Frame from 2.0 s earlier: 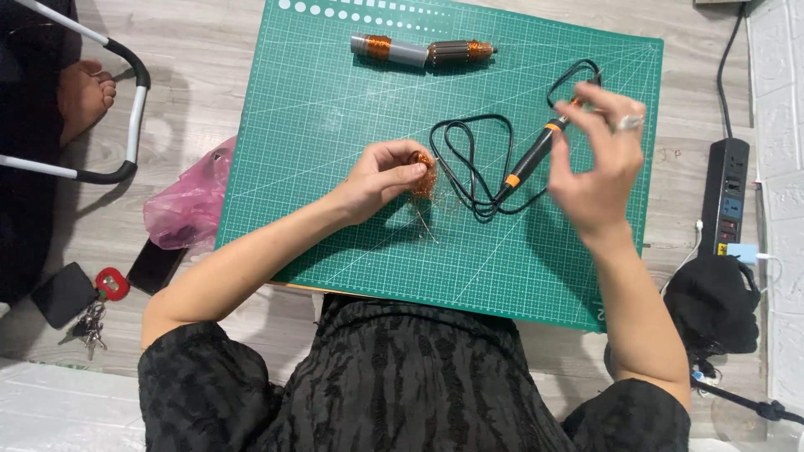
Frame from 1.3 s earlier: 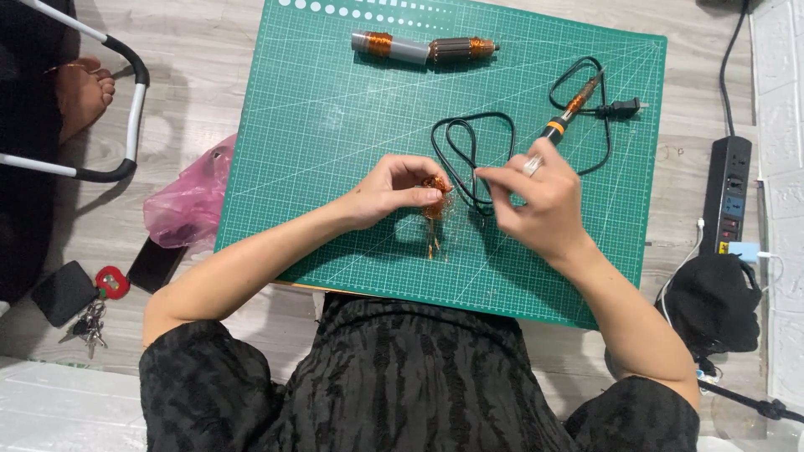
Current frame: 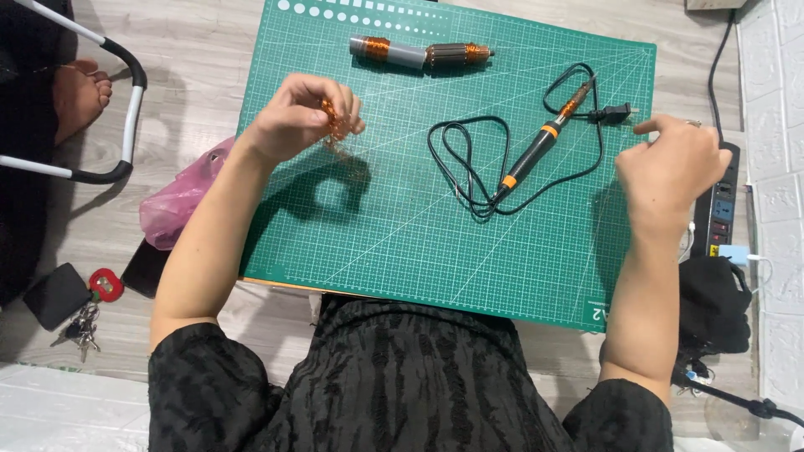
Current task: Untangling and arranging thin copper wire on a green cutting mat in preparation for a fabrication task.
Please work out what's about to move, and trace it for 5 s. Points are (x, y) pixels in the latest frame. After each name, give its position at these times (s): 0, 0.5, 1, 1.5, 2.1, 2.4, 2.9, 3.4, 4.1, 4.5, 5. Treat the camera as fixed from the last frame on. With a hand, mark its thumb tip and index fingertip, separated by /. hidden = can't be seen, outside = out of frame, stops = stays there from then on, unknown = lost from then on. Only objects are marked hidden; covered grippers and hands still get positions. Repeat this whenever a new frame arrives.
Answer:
tangled copper wire bundle: (335, 126) (350, 136) (435, 193) (436, 206) (431, 212) (429, 210) (426, 209) (364, 116) (276, 67) (260, 65) (362, 119)
left hand: (326, 123)/(336, 120) (347, 143)/(352, 134) (425, 192)/(440, 183) (435, 201)/(451, 195) (435, 199)/(443, 201) (433, 193)/(443, 195) (436, 191)/(444, 195) (359, 107)/(368, 91) (260, 60)/(277, 44) (240, 59)/(255, 47) (348, 107)/(368, 100)
right hand: (654, 155)/(641, 131) (655, 145)/(661, 104) (477, 179)/(450, 173) (454, 200)/(451, 203) (459, 198)/(451, 197) (450, 210)/(444, 210) (465, 194)/(461, 197) (563, 126)/(548, 119) (675, 95)/(684, 84) (684, 101)/(788, 90) (522, 152)/(510, 141)

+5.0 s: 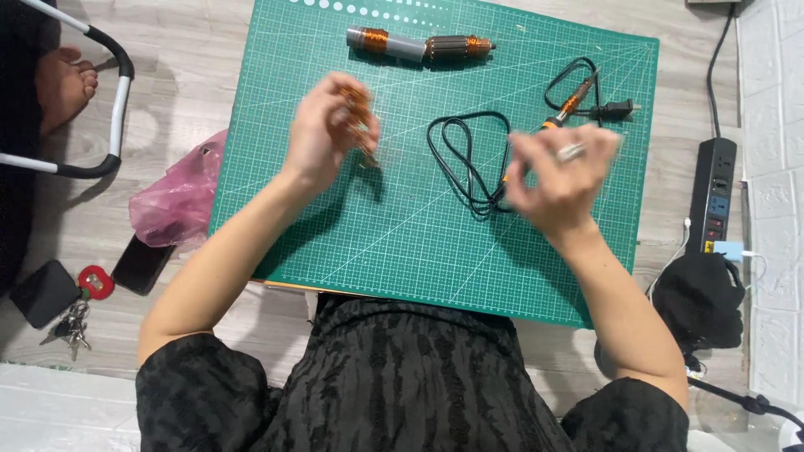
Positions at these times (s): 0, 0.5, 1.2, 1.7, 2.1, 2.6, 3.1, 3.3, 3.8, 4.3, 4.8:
tangled copper wire bundle: (359, 114) (419, 188) (391, 154) (423, 182) (423, 173) (435, 171) (440, 180) stops
left hand: (345, 102)/(365, 94) (408, 164)/(429, 162) (379, 114)/(408, 123) (430, 199)/(441, 160) (432, 188)/(443, 158) (436, 182)/(448, 151) (446, 193)/(454, 154) (448, 196)/(446, 166) (440, 184)/(439, 165) (440, 186)/(445, 169) (441, 188)/(447, 171)
right hand: (525, 149)/(513, 137) (437, 194)/(430, 167) (568, 146)/(563, 83) (464, 182)/(461, 176) (475, 173)/(468, 169) (478, 172)/(475, 166) (469, 176)/(468, 176) (460, 175)/(463, 175) (459, 175)/(457, 175) stops

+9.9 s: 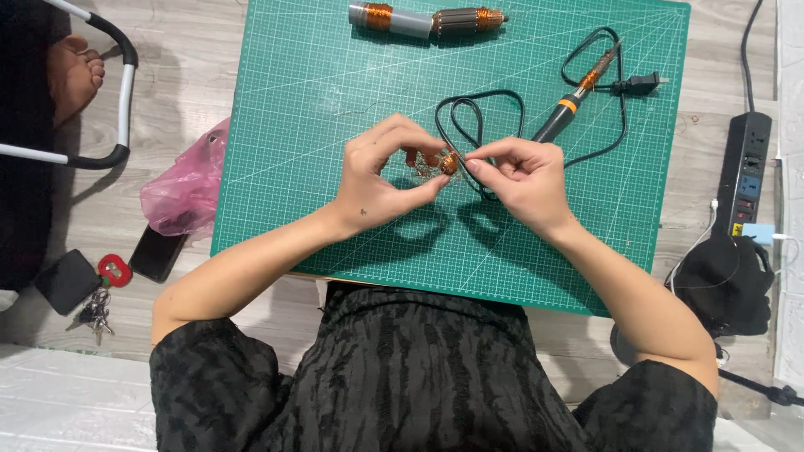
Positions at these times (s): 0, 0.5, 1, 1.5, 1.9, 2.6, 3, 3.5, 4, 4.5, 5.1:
tangled copper wire bundle: (438, 163) (443, 168) (444, 168) (450, 158) (461, 171) (466, 167) (468, 166) (470, 161) (476, 158) stops
left hand: (446, 173)/(448, 146) (448, 178)/(454, 154) (449, 178)/(443, 163) (452, 167)/(449, 168) (455, 170)/(452, 170) (449, 169)/(450, 168) (438, 172)/(437, 175) (419, 159)/(418, 183) (328, 143)/(370, 165) (336, 47)/(347, 34) (312, 12)/(294, 31)
right hand: (471, 168)/(469, 160) (471, 169)/(467, 161) (465, 170)/(463, 162) (457, 175)/(467, 153) (454, 177)/(459, 164) (463, 172)/(466, 162) (467, 169)/(466, 163) (473, 163)/(471, 156) (476, 166)/(476, 150) (478, 165)/(479, 150) (478, 174)/(477, 153)

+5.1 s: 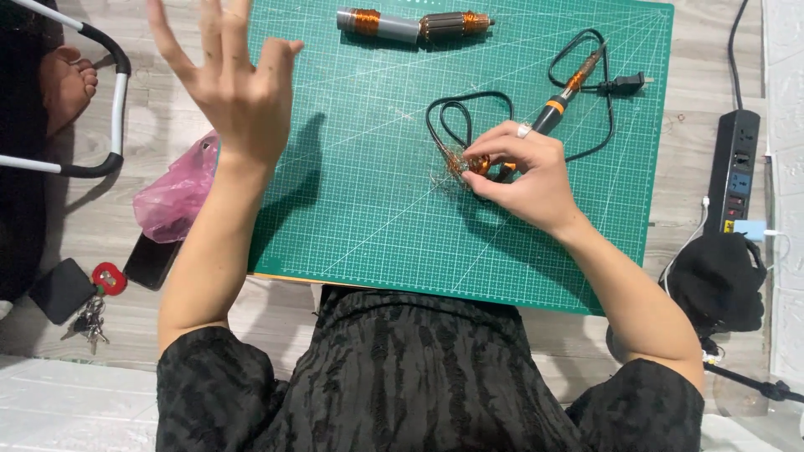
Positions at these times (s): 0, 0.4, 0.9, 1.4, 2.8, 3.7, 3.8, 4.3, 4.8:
left hand: (301, 20)/(284, 39) (306, 81)/(324, 94) (440, 174)/(444, 176) (289, 76)/(287, 71) (380, 150)/(431, 128) (337, 65)/(339, 82) (337, 66)/(340, 81) (384, 175)/(381, 188) (321, 85)/(333, 93)
right hand: (468, 176)/(466, 156) (472, 168)/(469, 151) (458, 180)/(456, 170) (471, 168)/(469, 154) (462, 177)/(455, 155) (460, 170)/(455, 156) (461, 172)/(456, 158) (464, 171)/(463, 155) (473, 167)/(479, 153)

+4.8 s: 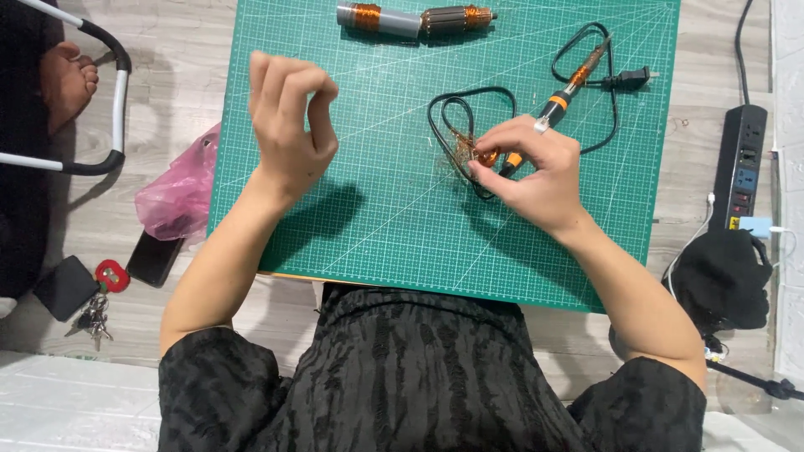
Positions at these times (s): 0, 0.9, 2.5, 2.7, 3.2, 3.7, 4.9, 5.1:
tangled copper wire bundle: (474, 154) (483, 147) (466, 166) (470, 152) (481, 145) (487, 131) (488, 140) (488, 139)
left hand: (321, 82)/(332, 90) (276, 59)/outside (445, 162)/(463, 156) (392, 109)/(403, 121) (286, 73)/(283, 73) (273, 250)/(277, 229) (321, 246)/(307, 237) (333, 288)/(312, 277)
right hand: (475, 164)/(481, 149) (480, 154)/(483, 139) (468, 176)/(464, 159) (475, 156)/(473, 148) (483, 152)/(483, 134) (484, 142)/(486, 124) stops

